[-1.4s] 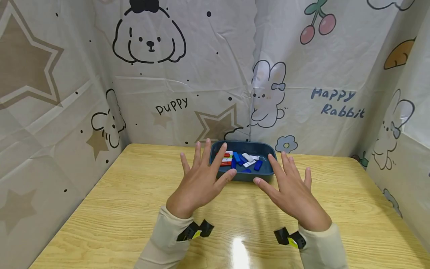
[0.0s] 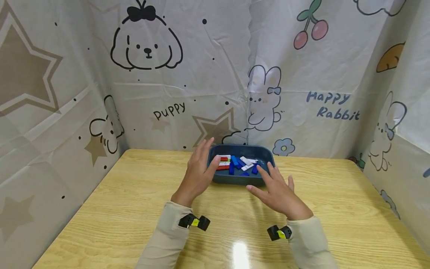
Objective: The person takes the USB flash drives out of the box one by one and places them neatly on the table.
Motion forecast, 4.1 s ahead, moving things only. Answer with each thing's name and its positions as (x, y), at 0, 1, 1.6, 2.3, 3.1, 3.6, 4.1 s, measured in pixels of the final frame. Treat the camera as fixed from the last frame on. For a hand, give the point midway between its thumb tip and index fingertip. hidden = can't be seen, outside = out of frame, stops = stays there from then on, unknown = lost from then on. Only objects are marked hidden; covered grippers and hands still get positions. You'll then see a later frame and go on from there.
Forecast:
dark blue plastic box: (242, 165) (242, 165) (242, 165) (241, 171) (238, 175) stops
left hand: (212, 147) (205, 149) (202, 159) (199, 161) (202, 163) (204, 165) (203, 168)
right hand: (247, 174) (242, 182) (243, 184) (244, 188) (242, 195) (241, 197) (242, 189)

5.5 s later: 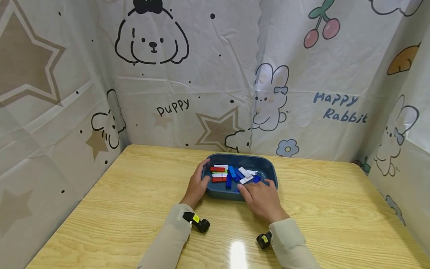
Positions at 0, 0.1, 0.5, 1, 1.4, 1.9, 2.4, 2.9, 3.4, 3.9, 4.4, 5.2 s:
blue USB flash drive: hidden hidden hidden hidden (241, 189) (247, 182) (256, 174) (255, 178) (251, 199) (251, 218) (253, 219) (251, 221)
right hand: (235, 186) (235, 187) (237, 193) (235, 191) (237, 190) (240, 181) (249, 169) (247, 172) (242, 191) (242, 210) stops

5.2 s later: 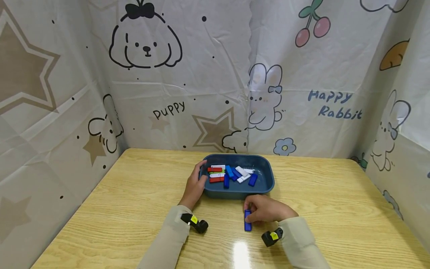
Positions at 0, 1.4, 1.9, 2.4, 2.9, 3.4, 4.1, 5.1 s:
right hand: (239, 212) (240, 213) (240, 211) (239, 209) (243, 187) (242, 182) stops

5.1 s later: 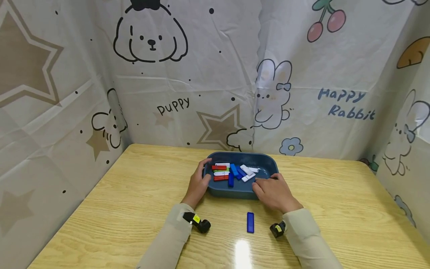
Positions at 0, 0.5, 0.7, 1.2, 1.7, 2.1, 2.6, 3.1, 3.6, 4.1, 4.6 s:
blue USB flash drive: hidden hidden hidden hidden (257, 183) (256, 183) (263, 179) (265, 194) (268, 207) (259, 239) (259, 239)
right hand: (247, 181) (249, 186) (248, 186) (248, 187) (249, 182) (251, 178) (257, 174) (255, 188) (255, 200) (256, 204) (254, 212)

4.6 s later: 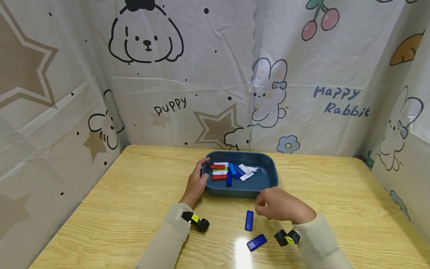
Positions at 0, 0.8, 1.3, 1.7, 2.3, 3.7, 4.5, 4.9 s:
blue USB flash drive: (257, 242) (256, 242) (266, 237) (263, 227) (258, 221) stops
right hand: (252, 209) (255, 237) (262, 233) (257, 223) (253, 215) (251, 216) (247, 197) (235, 180)

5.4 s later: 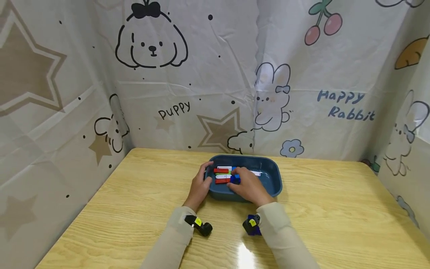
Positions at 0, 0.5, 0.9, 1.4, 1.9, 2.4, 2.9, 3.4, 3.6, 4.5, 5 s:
blue USB flash drive: (233, 180) hidden hidden hidden hidden (239, 181) (239, 177) (248, 186) (255, 195) (271, 221) (271, 225)
right hand: (225, 177) (222, 180) (223, 182) (224, 185) (227, 187) (227, 183) (230, 177) (238, 186) (245, 194) (259, 221) (258, 223)

